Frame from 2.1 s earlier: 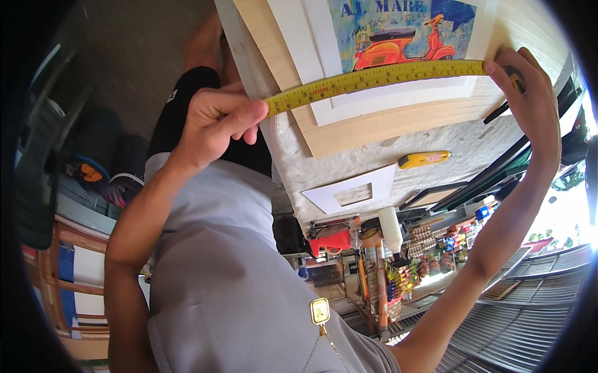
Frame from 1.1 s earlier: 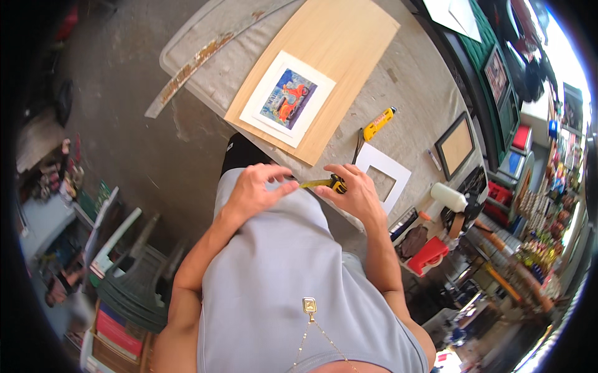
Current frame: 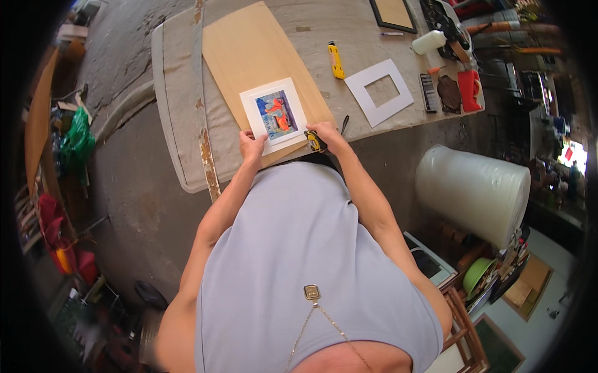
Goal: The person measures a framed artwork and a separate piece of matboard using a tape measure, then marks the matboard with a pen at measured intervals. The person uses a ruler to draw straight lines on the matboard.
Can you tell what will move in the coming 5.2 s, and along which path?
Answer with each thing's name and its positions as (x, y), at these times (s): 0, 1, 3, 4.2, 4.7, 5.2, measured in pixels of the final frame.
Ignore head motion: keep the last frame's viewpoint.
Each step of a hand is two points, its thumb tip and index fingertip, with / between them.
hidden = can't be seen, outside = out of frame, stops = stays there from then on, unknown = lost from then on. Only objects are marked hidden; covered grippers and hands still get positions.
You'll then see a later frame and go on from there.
yellow and black tape measure: (316, 141) (361, 139) (258, 157) (220, 167) (214, 162) (193, 172)
orange scooter art print: (277, 116) (257, 119) (353, 60) stops
plain cream matboard sheet: (274, 114) (258, 117) (274, 122) (257, 86) (258, 72) (263, 108)
left hand: (267, 134)/(251, 132) (238, 139)/(231, 141) (260, 150)/(251, 146) (223, 176)/(233, 145) (217, 178)/(224, 138) (201, 201)/(197, 142)
right hand: (306, 125)/(306, 131) (351, 122)/(345, 126) (296, 120)/(298, 117) (301, 82)/(301, 79) (303, 72)/(299, 67) (314, 71)/(318, 75)

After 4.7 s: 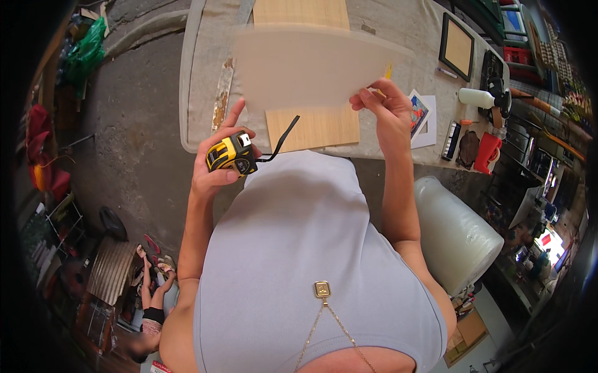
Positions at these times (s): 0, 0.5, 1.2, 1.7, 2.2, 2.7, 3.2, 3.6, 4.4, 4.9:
yellow and black tape measure: (232, 155) (210, 171) (206, 181) (216, 169) (226, 165) (230, 162) (258, 134) (267, 133) (306, 133) (324, 144)
plain cream matboard sheet: (311, 67) (308, 120) (302, 125) (307, 132) (313, 137) (313, 137) (319, 93) (324, 93) (329, 89) (329, 89)
left hand: (231, 177)/(249, 128) (210, 201)/(225, 139) (208, 209)/(217, 149) (216, 199)/(229, 140) (223, 194)/(238, 133) (228, 190)/(246, 135) (254, 138)/(276, 116) (267, 126)/(281, 122) (318, 140)/(314, 126) (342, 152)/(332, 135)
right hand: (361, 93)/(360, 86) (378, 107)/(382, 118) (375, 115)/(383, 127) (371, 117)/(376, 126) (370, 121)/(375, 125) (365, 119)/(369, 119) (349, 104)/(347, 99) (352, 95)/(350, 92) (335, 106)/(334, 102) (334, 137)/(328, 134)

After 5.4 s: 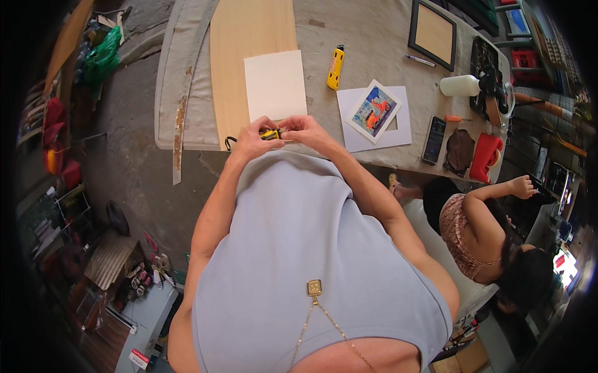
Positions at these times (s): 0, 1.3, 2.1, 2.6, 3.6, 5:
yellow and black tape measure: (270, 134) (221, 75) stops
white marker pen: (420, 61) (420, 61) (420, 61) (413, 56) (377, 62) (312, 64)
left hand: (281, 142)/(272, 129) (239, 74)/(244, 68) (258, 69)/(256, 61) stops
right hand: (284, 133)/(279, 127) (300, 60)/(301, 58) (362, 50)/(360, 45) (412, 60)/(412, 52) (373, 65)/(376, 54) (299, 60)/(309, 64)

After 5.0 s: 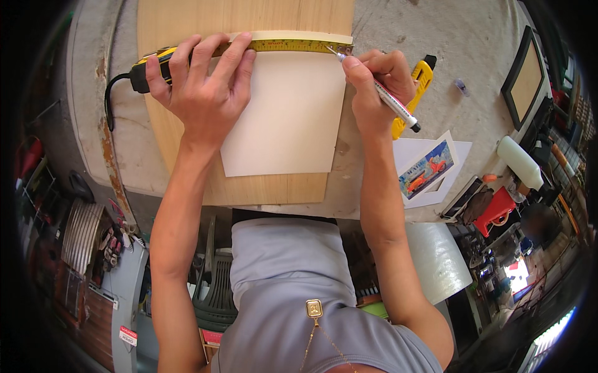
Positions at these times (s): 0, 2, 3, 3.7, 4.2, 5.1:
yellow and black tape measure: (157, 72) hidden (152, 60) (162, 105) (172, 138) (188, 155)
white marker pen: (381, 91) (369, 90) (366, 83) (372, 107) (362, 184) (372, 205)
right hand: (345, 58)/(365, 73) (336, 64)/(355, 81) (340, 48)/(344, 41) (356, 48)/(366, 45) (344, 135)/(351, 132) (369, 146)/(369, 137)

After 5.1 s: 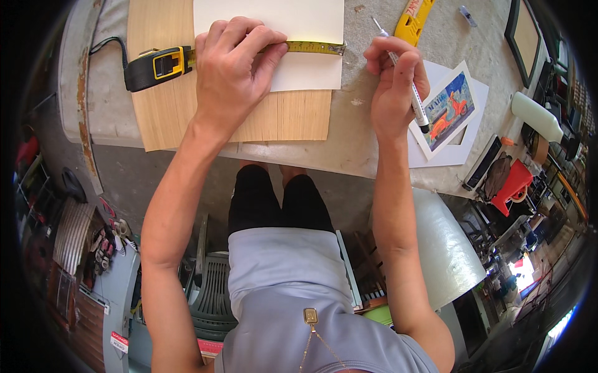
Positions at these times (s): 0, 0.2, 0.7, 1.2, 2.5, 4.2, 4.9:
yellow and black tape measure: (157, 68) (156, 70) (156, 73) (157, 72) (156, 73) (161, 17) (137, 104)
plain cream matboard sheet: (271, 23) (271, 23) (271, 23) (271, 23) (271, 23) (266, 29) outside
white marker pen: (406, 82) (394, 78) (378, 93) (375, 94) (375, 95) (341, 126) outside
left hand: (281, 47)/(281, 42) (280, 47)/(281, 41) (281, 48)/(281, 41) (281, 49)/(282, 38) (278, 49)/(280, 39) outside (160, 84)/(158, 80)
right hand: (382, 48)/(380, 43) (368, 46)/(372, 55) (328, 64)/(354, 76) (325, 65)/(350, 75) (326, 64)/(346, 71) (312, 96)/(348, 98) outside

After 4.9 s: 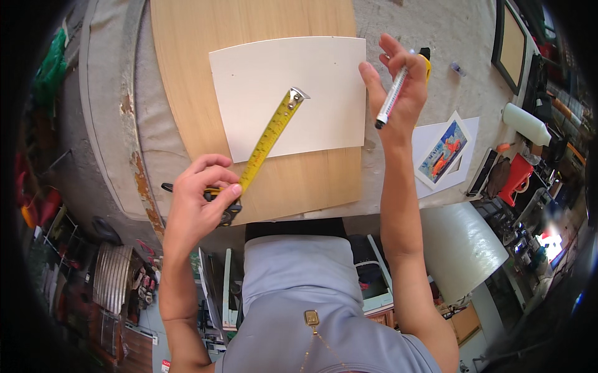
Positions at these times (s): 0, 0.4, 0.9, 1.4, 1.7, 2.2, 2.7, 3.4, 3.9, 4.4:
yellow and black tape measure: (221, 203) (216, 158) (218, 88) (201, 93) (206, 92) (207, 93) stops
white marker pen: (393, 90) (397, 143) (381, 106) (380, 105) (383, 104) (387, 105) (403, 107) (402, 100) stops
left hand: (236, 186)/(231, 181) (225, 146)/(224, 143) (235, 78)/(247, 69) (292, 76)/(291, 63) (301, 76)/(305, 69) (304, 74)/(307, 71) (305, 73)/(305, 67) (302, 70)/(301, 65) stops
right hand: (364, 65)/(389, 65) (365, 118)/(388, 121) (364, 76)/(376, 80) (358, 74)/(373, 81) (359, 74)/(376, 80) (361, 71)/(377, 77) (369, 77)/(380, 82) (361, 77)/(380, 87) (356, 75)/(376, 88) (355, 75)/(373, 87)

